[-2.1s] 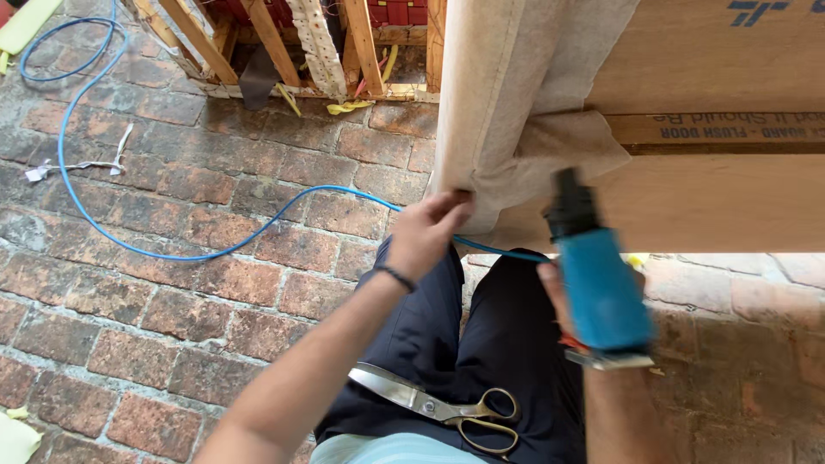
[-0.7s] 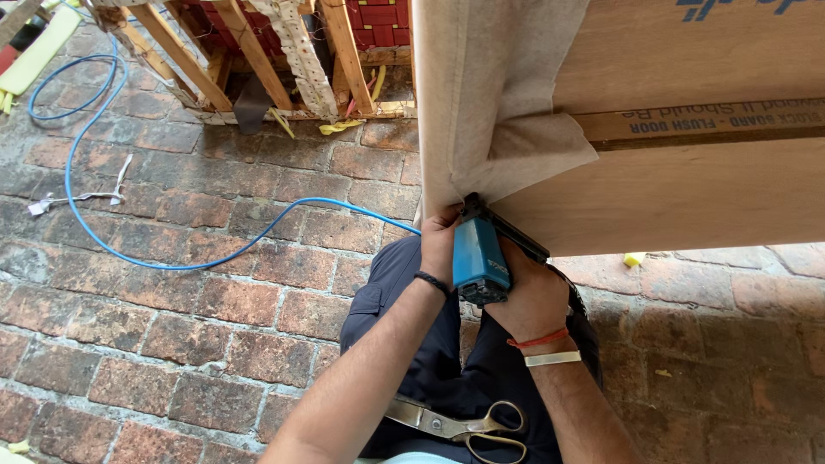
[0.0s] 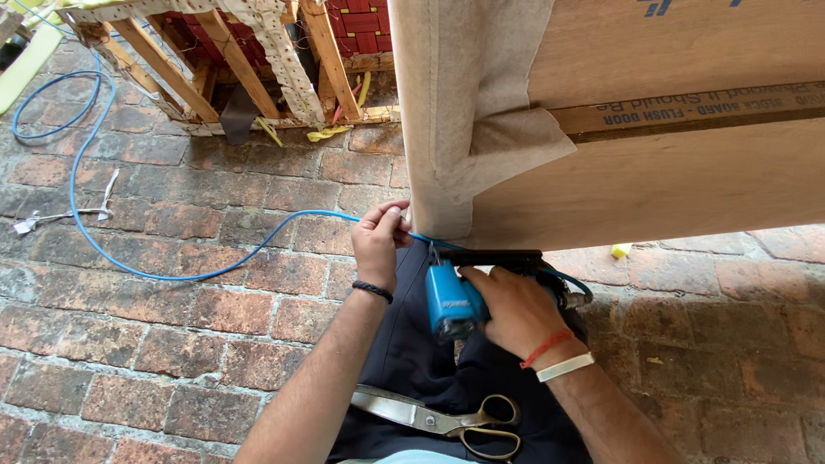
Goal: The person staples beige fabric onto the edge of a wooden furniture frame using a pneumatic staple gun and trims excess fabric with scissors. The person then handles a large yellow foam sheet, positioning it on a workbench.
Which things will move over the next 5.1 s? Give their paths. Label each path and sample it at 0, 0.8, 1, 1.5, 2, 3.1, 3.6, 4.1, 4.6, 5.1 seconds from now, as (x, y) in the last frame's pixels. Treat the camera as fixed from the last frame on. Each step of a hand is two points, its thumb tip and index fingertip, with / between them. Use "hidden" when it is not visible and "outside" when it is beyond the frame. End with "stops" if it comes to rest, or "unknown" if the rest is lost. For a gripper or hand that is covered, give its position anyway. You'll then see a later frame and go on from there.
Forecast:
blue pneumatic staple gun: (467, 290) (473, 316) stops
large brass-handled scissors: (438, 420) (430, 419) (432, 420) (441, 377) (480, 333) (514, 265) (506, 272) (493, 288) (498, 303) (519, 267)
beige fabric scrap: (526, 142) (526, 142) (526, 142) (526, 142) (526, 142) (509, 160) (511, 173) (532, 136) (534, 132) (553, 129)
left hand: (394, 209)/(405, 203) (481, 228)/(492, 220) (487, 215)/(498, 206) (441, 334)/(449, 301) (477, 295)/(469, 300) (508, 186)/(503, 169) (509, 195)/(514, 186) (555, 199)/(550, 195) (577, 199)/(570, 194) (605, 190)/(597, 188)
right hand: (481, 324)/(464, 268) (501, 418)/(506, 412) (492, 430)/(492, 410) (482, 400)/(490, 391) (506, 382)/(473, 359) (497, 309)/(528, 320) (484, 314)/(511, 330) (464, 316)/(481, 331) (477, 329)/(488, 359) (521, 292)/(537, 352)

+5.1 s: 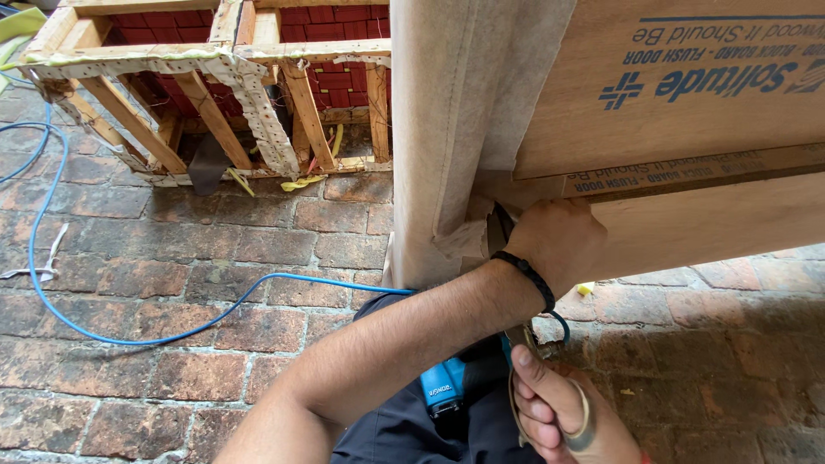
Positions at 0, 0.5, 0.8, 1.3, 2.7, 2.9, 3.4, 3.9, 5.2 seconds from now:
blue pneumatic staple gun: (462, 374) (462, 374) (462, 374) (462, 374) (462, 374) (462, 374) (462, 374) (461, 365) (543, 223)
large brass-handled scissors: (520, 325) (529, 308) (510, 300) (477, 299) (523, 293) (537, 308) (535, 325) (403, 278) (418, 242)
beige fabric scrap: (531, 192) (535, 192) (532, 189) (534, 195) (520, 233) (506, 251) (474, 290) (447, 324) (447, 324)
left hand: (579, 243)/(571, 241) (586, 242)/(576, 244) (594, 230)/(582, 235) (594, 252)/(585, 250) (509, 270)/(516, 258) (496, 263)/(481, 193) (528, 330)/(527, 291) (424, 258)/(394, 237) (435, 260)/(392, 202)
right hand: (518, 344)/(536, 402) (544, 318)/(557, 364) (510, 317)/(522, 359) (460, 332)/(462, 362) (505, 338)/(510, 363) (514, 356)/(521, 380) (510, 399)/(518, 393) (469, 406)/(449, 357) (553, 244)/(534, 198)

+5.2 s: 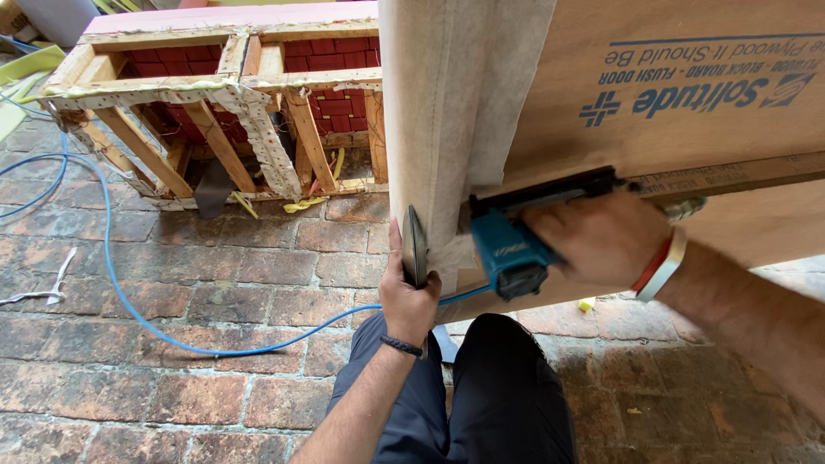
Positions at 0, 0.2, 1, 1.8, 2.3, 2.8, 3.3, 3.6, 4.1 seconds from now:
blue pneumatic staple gun: (531, 235) (522, 236) (537, 227) (539, 219) outside hidden hidden hidden hidden
large brass-handled scissors: (414, 258) (412, 258) (411, 257) (409, 265) (438, 227) (507, 170) (670, 338) hidden hidden
left hand: (431, 275)/(388, 219) (427, 276)/(387, 220) (426, 275)/(386, 221) (422, 277)/(384, 220) (428, 195)/(405, 90) (587, 203)/(556, 67) unknown
right hand: (545, 256)/(524, 212) (543, 256)/(527, 218) (544, 254)/(538, 203) (542, 249)/(533, 208) (560, 180)/(568, 120) (720, 216)/(716, 220) outside outside unknown

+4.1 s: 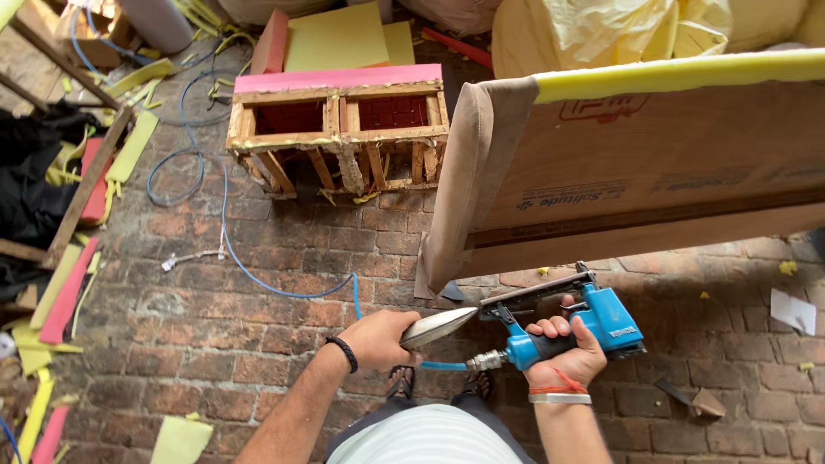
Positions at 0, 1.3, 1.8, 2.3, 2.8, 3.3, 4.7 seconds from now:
blue pneumatic staple gun: (574, 325) (599, 256) (585, 233) (567, 244) (510, 314) (533, 300) (417, 201)
large brass-handled scissors: (419, 335) (455, 215) (422, 236) (396, 277) (366, 316) (394, 294) (312, 274)
left hand: (418, 361)/(417, 334) (459, 241)/(458, 224) (435, 263)/(432, 242) (414, 297)/(406, 281) (385, 326)/(379, 328) (410, 308)/(402, 308) (335, 275)/(334, 274)
right hand: (578, 316)/(570, 300) (600, 252)/(593, 239) (579, 231)/(571, 218) (563, 239)/(553, 224) (506, 305)/(500, 292) (530, 295)/(523, 281) (416, 215)/(397, 200)

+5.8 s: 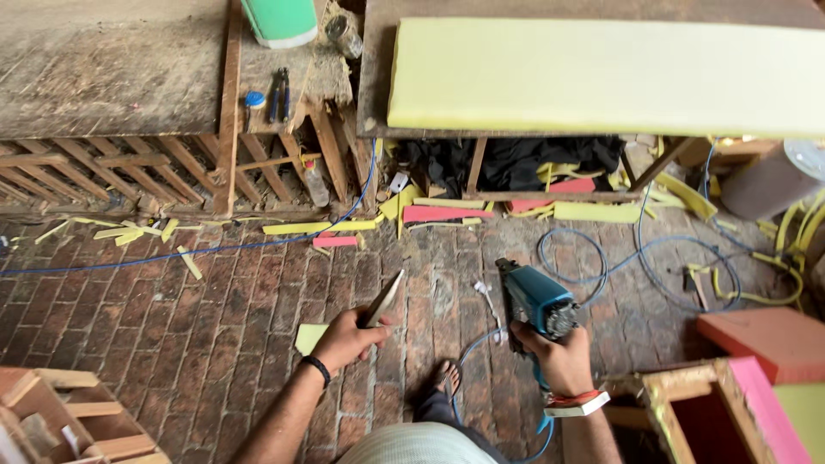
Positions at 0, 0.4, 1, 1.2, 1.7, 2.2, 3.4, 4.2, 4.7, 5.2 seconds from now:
blue pneumatic staple gun: (535, 307) (514, 205) (497, 89) (491, 79) (487, 84) (482, 78) (491, 64) (491, 64) (491, 64) (491, 80)
large brass-handled scissors: (375, 311) (396, 208) (408, 102) (412, 102) (416, 98) (334, 128) (276, 113) (273, 80) stops
left hand: (389, 329)/(387, 325) (406, 236)/(405, 237) (418, 130)/(410, 127) (421, 124)/(413, 121) (423, 116)/(414, 124) (340, 139)/(323, 145) (276, 114)/(271, 118) (347, 113)/(346, 112) (387, 120)/(386, 119) (392, 134)/(386, 132)
right hand: (519, 327)/(524, 327) (507, 231)/(508, 212) (494, 129)/(500, 95) (488, 116)/(486, 89) (485, 116)/(483, 97) (486, 101)/(482, 90) (399, 97)/(394, 95) (465, 105)/(463, 100) (492, 121)/(495, 96) (496, 133)/(502, 106)

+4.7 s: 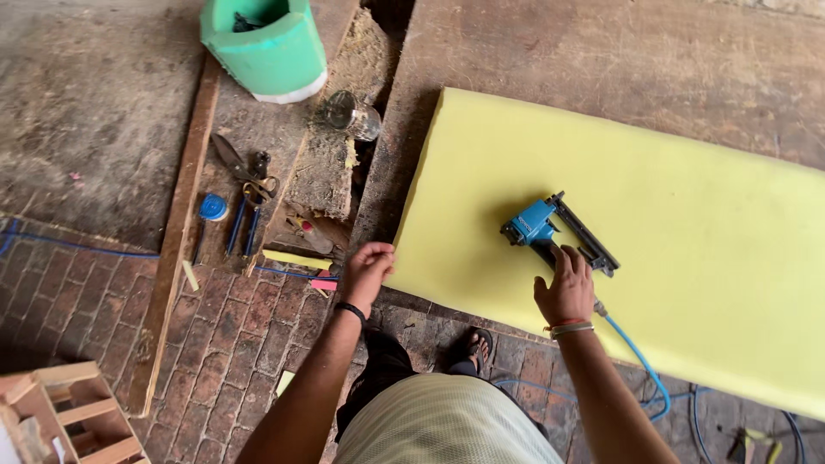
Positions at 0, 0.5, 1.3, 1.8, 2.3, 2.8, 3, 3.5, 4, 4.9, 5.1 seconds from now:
blue pneumatic staple gun: (554, 236) (552, 235) (550, 236) (559, 275) (608, 454) outside outside outside outside outside outside
large yellow foam sheet: (632, 251) (632, 251) (632, 251) (632, 251) (632, 251) (632, 251) (632, 251) (632, 251) (632, 251) (748, 301) (711, 273)
left hand: (389, 256)/(390, 251) (399, 255)/(394, 242) (408, 263)/(404, 239) (408, 270)/(408, 237) (507, 303)/(528, 267) (548, 381)/(570, 365) (552, 432)/(563, 415) outside outside (438, 266)/(422, 242) (411, 248)/(382, 223)
right hand: (537, 280)/(553, 247) (542, 280)/(563, 243) (539, 280)/(560, 244) (553, 318)/(562, 297) (547, 454)/outside outside outside outside outside (570, 401)/(568, 396) (569, 387)/(565, 381)

